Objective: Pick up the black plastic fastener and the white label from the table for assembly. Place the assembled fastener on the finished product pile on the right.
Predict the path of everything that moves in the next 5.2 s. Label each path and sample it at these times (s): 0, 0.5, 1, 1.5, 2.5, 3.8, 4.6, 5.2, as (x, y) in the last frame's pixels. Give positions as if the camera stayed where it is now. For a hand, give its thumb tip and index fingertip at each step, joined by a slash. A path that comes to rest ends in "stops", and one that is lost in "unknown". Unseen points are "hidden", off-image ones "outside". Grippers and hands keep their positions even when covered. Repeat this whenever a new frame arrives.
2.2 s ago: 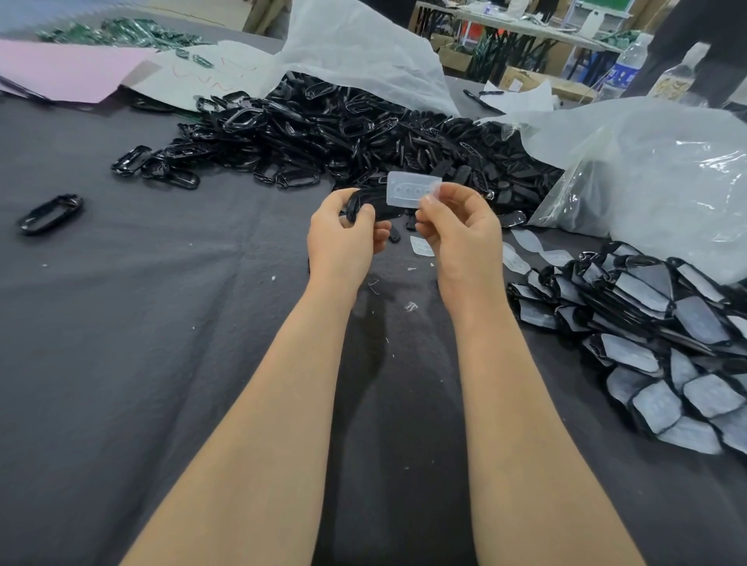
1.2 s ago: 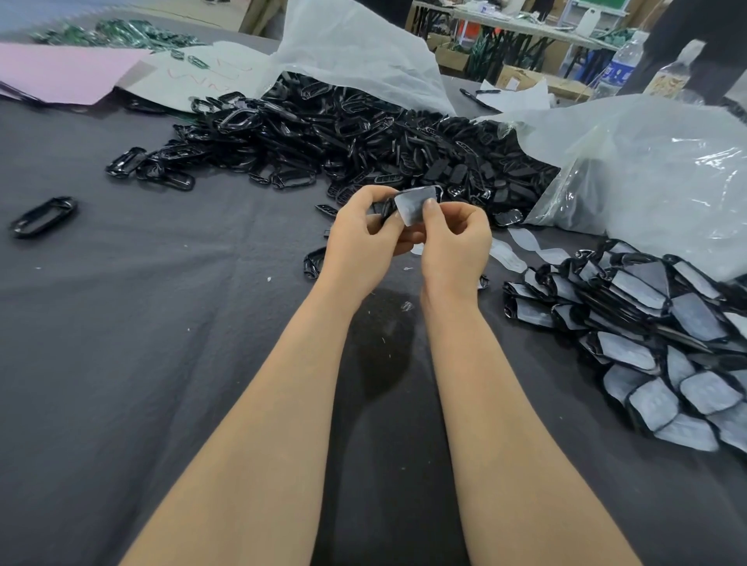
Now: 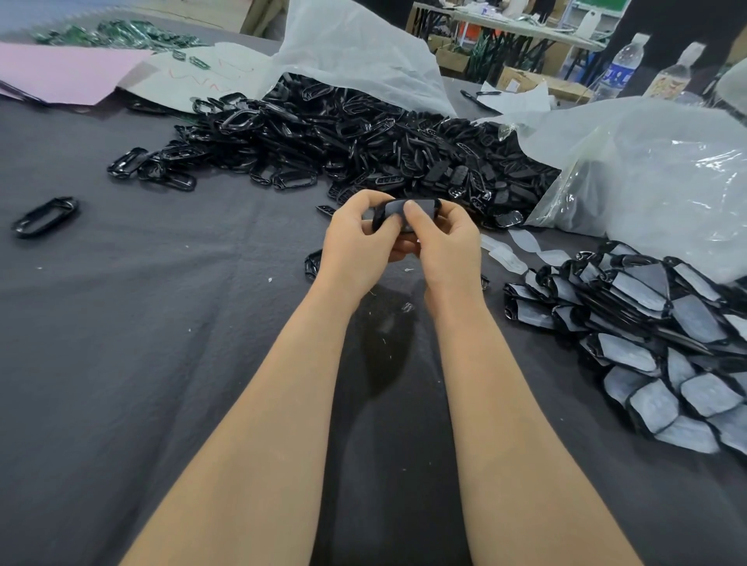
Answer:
black oval plastic fastener: (405, 214) (403, 218) (397, 221) (391, 220) (392, 218) (652, 273) hidden hidden
translucent white label: (407, 212) (407, 218) (399, 221) (394, 218) (394, 218) (650, 270) hidden hidden
black oval plastic fastener: (313, 265) (313, 265) (313, 265) (313, 265) (313, 265) (313, 265) (324, 263) (352, 208)
left hand: (394, 214)/(401, 204) (388, 207)/(400, 205) (381, 210)/(390, 207) (382, 216)/(387, 205) (381, 225)/(388, 204) (628, 253)/(601, 232) (300, 185)/(293, 181) (336, 212)/(343, 196)
right hand: (409, 207)/(412, 206) (418, 211)/(414, 209) (413, 209)/(409, 221) (400, 217)/(400, 217) (417, 226)/(412, 207) (685, 280)/(707, 271) (328, 231)/(335, 231) (416, 238)/(434, 219)

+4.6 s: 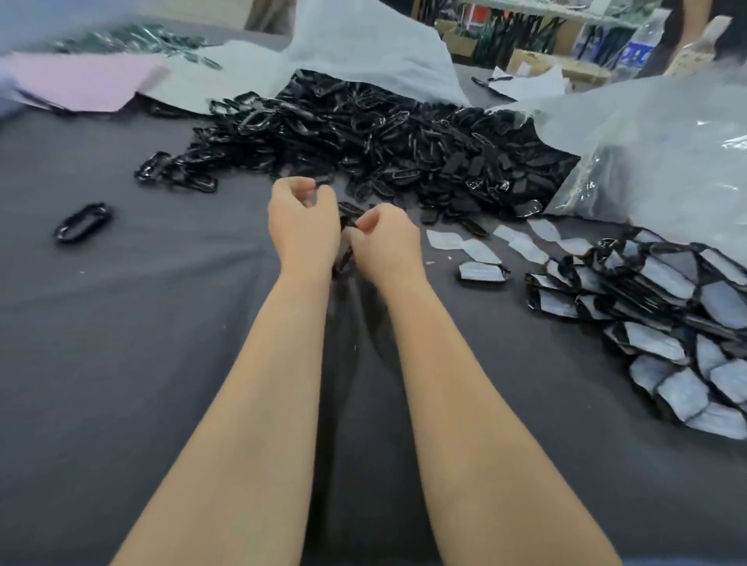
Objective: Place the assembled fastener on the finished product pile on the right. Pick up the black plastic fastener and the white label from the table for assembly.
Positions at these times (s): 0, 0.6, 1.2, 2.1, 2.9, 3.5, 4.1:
black oval plastic fastener: (344, 259) (371, 204) (370, 202) (403, 204) (420, 207) (417, 209) (402, 210)
small black plastic insert: (405, 225) (405, 225) (400, 239) (410, 205) (421, 209) (418, 210) (409, 210)
left hand: (321, 184)/(314, 179) (356, 208)/(362, 193) (354, 212)/(352, 197) (390, 202)/(386, 194) (410, 210)/(405, 197) (403, 208)/(402, 200) (387, 208)/(387, 201)
right hand: (349, 227)/(355, 227) (435, 231)/(452, 212) (408, 235)/(411, 222) (424, 201)/(424, 201) (436, 202)/(440, 198) (432, 204)/(433, 202) (478, 207)/(481, 208)

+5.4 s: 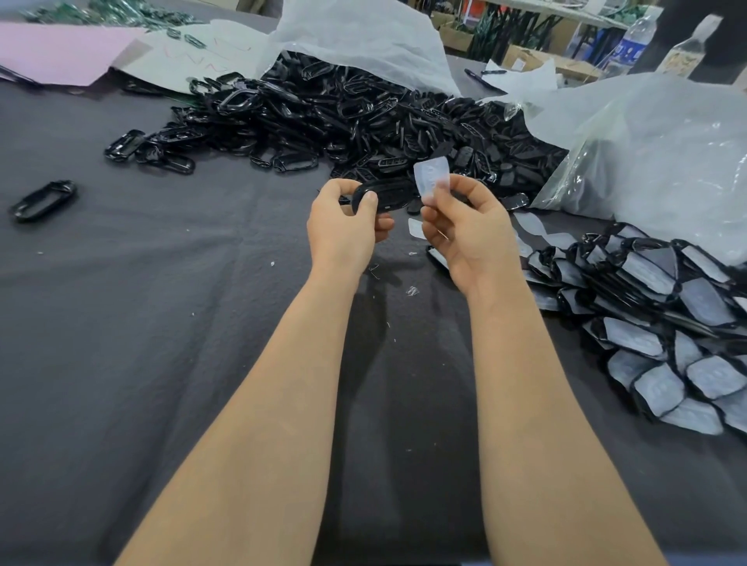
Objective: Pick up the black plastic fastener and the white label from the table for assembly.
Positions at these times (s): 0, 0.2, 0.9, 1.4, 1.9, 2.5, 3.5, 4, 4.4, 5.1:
black oval plastic fastener: (384, 195) (384, 195) (403, 193) (406, 195) (405, 198) (402, 199) (408, 206) (407, 207) (409, 205) (401, 201)
translucent white label: (432, 177) (408, 187) (411, 192) (408, 195) (407, 197) (405, 198) (409, 205) (408, 206) (408, 204) (403, 201)
left hand: (365, 193)/(364, 188) (368, 194)/(370, 184) (387, 188)/(395, 176) (391, 193)/(390, 181) (394, 198)/(387, 183) (388, 197)/(385, 184) (391, 197)/(397, 194) (389, 199)/(394, 198) (400, 207)/(395, 192) (384, 205)/(388, 182)
right hand: (431, 186)/(437, 181) (425, 189)/(428, 180) (430, 188)/(431, 185) (424, 189)/(425, 186) (423, 191)/(411, 202) (420, 193)/(405, 206) (407, 201)/(403, 198) (423, 192)/(409, 212) (427, 190)/(417, 203) (421, 210)/(402, 198)

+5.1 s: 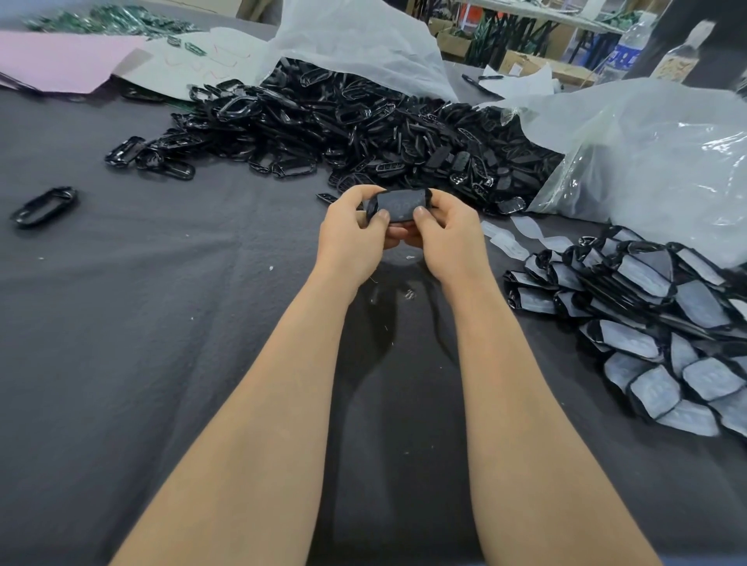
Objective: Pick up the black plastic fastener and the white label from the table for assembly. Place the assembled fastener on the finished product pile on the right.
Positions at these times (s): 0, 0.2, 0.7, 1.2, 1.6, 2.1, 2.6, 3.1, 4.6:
black oval plastic fastener: (398, 205) (397, 204) (395, 210) (405, 215) (404, 212) (397, 208) (435, 204) (646, 261) hidden
translucent white label: (400, 205) (400, 203) (399, 209) (406, 215) (404, 212) (398, 207) (436, 203) (645, 261) hidden
left hand: (381, 209)/(386, 187) (379, 207)/(383, 185) (383, 198)/(385, 201) (386, 205)/(395, 207) (391, 213)/(392, 198) (387, 215)/(386, 189) (413, 212)/(415, 188) (623, 241)/(607, 233) (302, 178)/(304, 164)
right hand: (418, 214)/(399, 203) (414, 206)/(398, 206) (408, 207)/(402, 211) (422, 207)/(404, 208) (419, 208)/(407, 209) (404, 215)/(411, 187) (451, 200)/(454, 175) (681, 261)/(689, 263) (368, 211)/(363, 198)

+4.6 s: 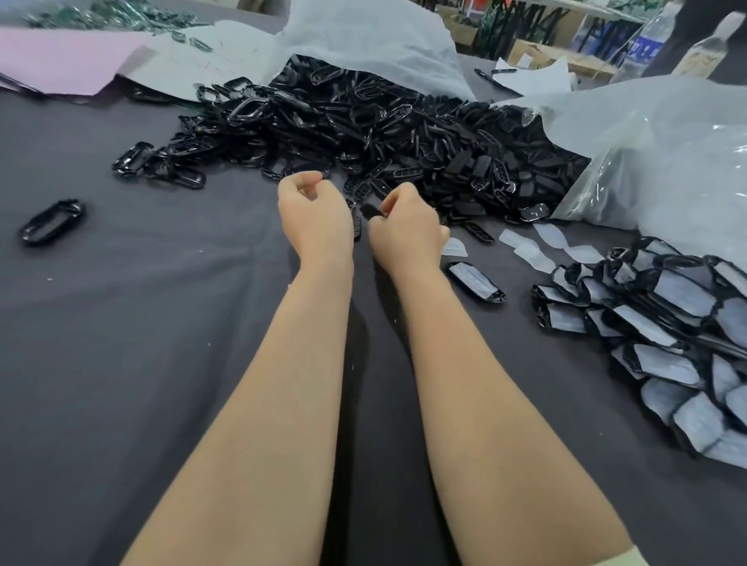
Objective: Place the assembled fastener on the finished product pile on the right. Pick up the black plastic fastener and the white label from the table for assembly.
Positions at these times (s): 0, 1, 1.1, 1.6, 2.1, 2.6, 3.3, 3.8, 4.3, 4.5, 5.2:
black oval plastic fastener: hidden hidden hidden (333, 191) (344, 189) (334, 191) (405, 204) (397, 203) (403, 205) (411, 211) (416, 216)
small black plastic insert: hidden hidden hidden (367, 238) (367, 238) (382, 236) (454, 227) (473, 227) (447, 229) (447, 238) (452, 242)
left hand: (319, 188)/(321, 174) (268, 178)/(265, 177) (267, 178)/(264, 178) (302, 184)/(311, 178) (318, 209)/(322, 203) (317, 215)/(314, 200) (382, 203)/(396, 190) (372, 210)/(377, 193) (380, 209)/(390, 195) (401, 209)/(403, 195) (405, 215)/(411, 203)
right hand: (387, 221)/(382, 207) (299, 201)/(299, 190) (302, 206)/(300, 194) (375, 178)/(369, 166) (413, 226)/(403, 223) (379, 232)/(368, 211) (440, 207)/(443, 200) (436, 222)/(440, 200) (439, 210)/(429, 201) (434, 210)/(441, 204) (440, 213)/(435, 216)

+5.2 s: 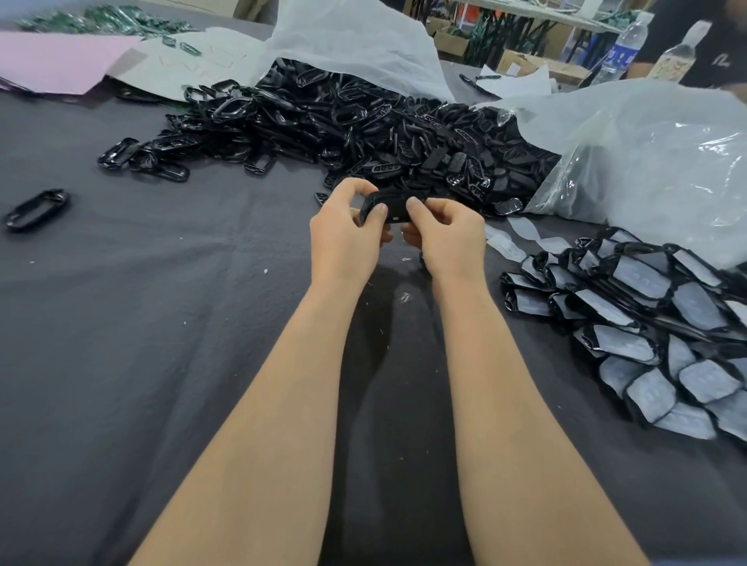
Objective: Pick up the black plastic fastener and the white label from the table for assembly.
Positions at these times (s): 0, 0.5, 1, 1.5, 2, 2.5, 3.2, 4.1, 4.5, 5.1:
black oval plastic fastener: (391, 207) (366, 199) (371, 198) (374, 199) (376, 201) (378, 204) (391, 202) (398, 205) (390, 212) (396, 214)
small black plastic insert: (396, 208) (370, 198) (370, 198) (379, 199) (380, 201) (381, 205) hidden hidden hidden hidden
translucent white label: (408, 234) (406, 234) (409, 198) (427, 194) (434, 202) (415, 215) (400, 199) (400, 204) (392, 212) (399, 214)
left hand: (378, 203)/(381, 190) (348, 200)/(347, 188) (355, 198)/(354, 187) (358, 200)/(357, 188) (360, 200)/(360, 188) (361, 202)/(361, 189) (381, 203)/(382, 185) (384, 200)/(385, 186) (385, 205)/(384, 196) (394, 208)/(390, 203)
right hand: (411, 202)/(408, 205) (412, 228)/(417, 226) (417, 204)/(423, 188) (412, 210)/(424, 201) (437, 203)/(452, 178) (432, 201)/(425, 198) (418, 198)/(416, 197) (415, 201)/(409, 207) (409, 206)/(400, 207) (411, 210)/(412, 210)

